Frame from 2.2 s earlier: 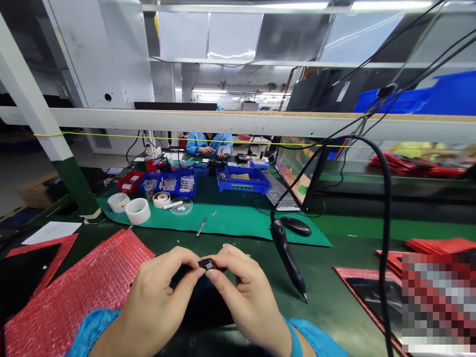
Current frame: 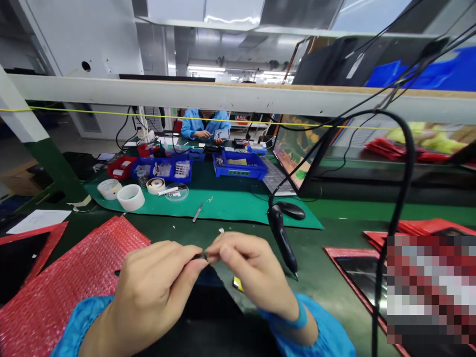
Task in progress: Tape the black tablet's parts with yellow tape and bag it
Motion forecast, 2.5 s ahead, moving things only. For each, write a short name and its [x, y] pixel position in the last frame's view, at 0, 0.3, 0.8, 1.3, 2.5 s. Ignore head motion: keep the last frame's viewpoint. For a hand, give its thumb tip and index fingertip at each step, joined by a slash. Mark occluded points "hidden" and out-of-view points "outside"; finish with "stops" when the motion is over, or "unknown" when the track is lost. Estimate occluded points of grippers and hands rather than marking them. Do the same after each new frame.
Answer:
black tablet: [206, 296] [209, 276] [209, 280] [204, 274] [191, 266]
small yellow-brown square pad: hidden [242, 247] [233, 249] [225, 251] [206, 260]
left hand: [196, 259]/[202, 257] [204, 264]/[202, 266] [209, 275]/[205, 274] [197, 261]/[196, 264] [187, 254]/[192, 266]
right hand: [218, 241]/[205, 252] [226, 224]/[224, 224] [222, 243]/[225, 239] [225, 257]/[220, 244] [212, 265]/[200, 250]

